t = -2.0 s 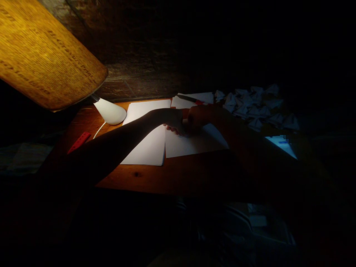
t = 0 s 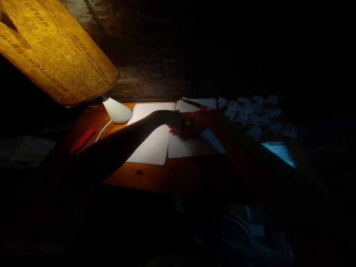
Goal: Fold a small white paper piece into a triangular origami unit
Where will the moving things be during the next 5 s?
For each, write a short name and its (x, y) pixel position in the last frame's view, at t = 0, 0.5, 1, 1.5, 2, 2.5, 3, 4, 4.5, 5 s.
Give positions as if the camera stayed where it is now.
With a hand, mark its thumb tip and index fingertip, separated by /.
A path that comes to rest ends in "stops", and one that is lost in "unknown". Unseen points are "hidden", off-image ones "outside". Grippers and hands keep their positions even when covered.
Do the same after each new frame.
small white folded paper piece: (187, 127) (187, 128) (185, 133) stops
left hand: (182, 140)/(177, 139) (181, 138)/(176, 136) (181, 139)/(177, 137) (183, 132)/(184, 133) (182, 134)/(187, 135) (183, 133)/(186, 134) (180, 134)/(185, 139) (180, 134)/(184, 138) (181, 136)/(186, 137) (181, 136)/(183, 139)
right hand: (186, 128)/(189, 123) (191, 136)/(193, 133) (191, 136)/(195, 133) (190, 137)/(194, 134) (190, 136)/(189, 133) (189, 136)/(189, 134) stops

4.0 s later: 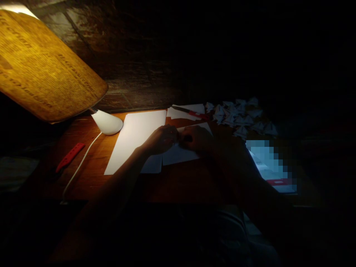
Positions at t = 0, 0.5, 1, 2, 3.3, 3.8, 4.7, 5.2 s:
left hand: (173, 140)/(177, 144) (174, 142)/(179, 142) (174, 142)/(176, 145) (176, 133)/(175, 133) (179, 131)/(175, 135) (178, 129)/(173, 135) (178, 132)/(175, 137) (183, 131)/(175, 140)
right hand: (181, 144)/(181, 144) (181, 144)/(181, 142) (181, 143)/(181, 142) (175, 138)/(180, 135) (177, 130)/(182, 135) (179, 128)/(183, 132) (175, 133)/(179, 135) (180, 127)/(182, 131)

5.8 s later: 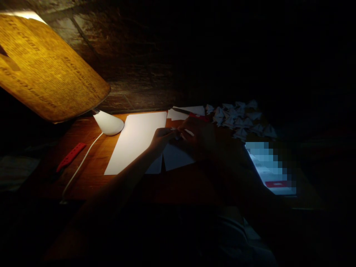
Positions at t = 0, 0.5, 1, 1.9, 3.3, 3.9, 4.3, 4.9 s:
left hand: (179, 132)/(178, 137) (176, 126)/(175, 134) (178, 129)/(177, 126) (178, 133)/(178, 135) (176, 131)/(176, 131) (175, 130)/(173, 133) (174, 130)/(174, 131) (178, 132)/(172, 140)
right hand: (179, 130)/(179, 132) (179, 130)/(177, 129) (178, 129)/(179, 129) (178, 133)/(181, 135) (180, 133)/(176, 133) (177, 125)/(178, 134) (177, 133)/(180, 134) (173, 133)/(184, 139)

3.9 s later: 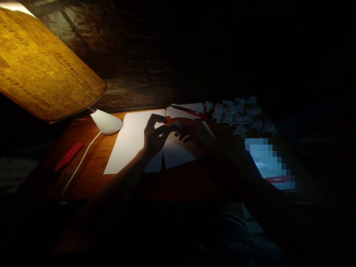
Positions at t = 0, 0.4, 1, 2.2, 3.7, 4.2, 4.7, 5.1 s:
left hand: (174, 128)/(173, 131) (173, 128)/(173, 128) (177, 130)/(171, 138) (174, 128)/(174, 138) (177, 131)/(171, 140) (178, 130)/(173, 143) (177, 129)/(174, 142) (172, 122)/(169, 133)
right hand: (176, 123)/(177, 131) (176, 131)/(180, 132) (173, 131)/(184, 136) (173, 129)/(177, 140) (173, 133)/(176, 140) (173, 132)/(177, 141) stops

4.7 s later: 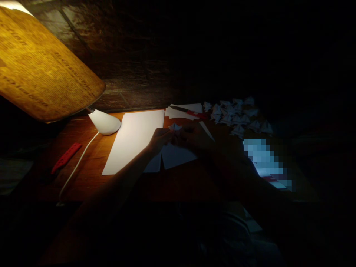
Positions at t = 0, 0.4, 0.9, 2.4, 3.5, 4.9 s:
left hand: (176, 129)/(174, 143) (171, 122)/(168, 134) (176, 125)/(165, 137) (179, 130)/(173, 135) (177, 128)/(172, 134) (173, 127)/(171, 129)
right hand: (172, 131)/(178, 140) (171, 132)/(178, 140) (172, 134)/(181, 140) (174, 128)/(181, 133) stops

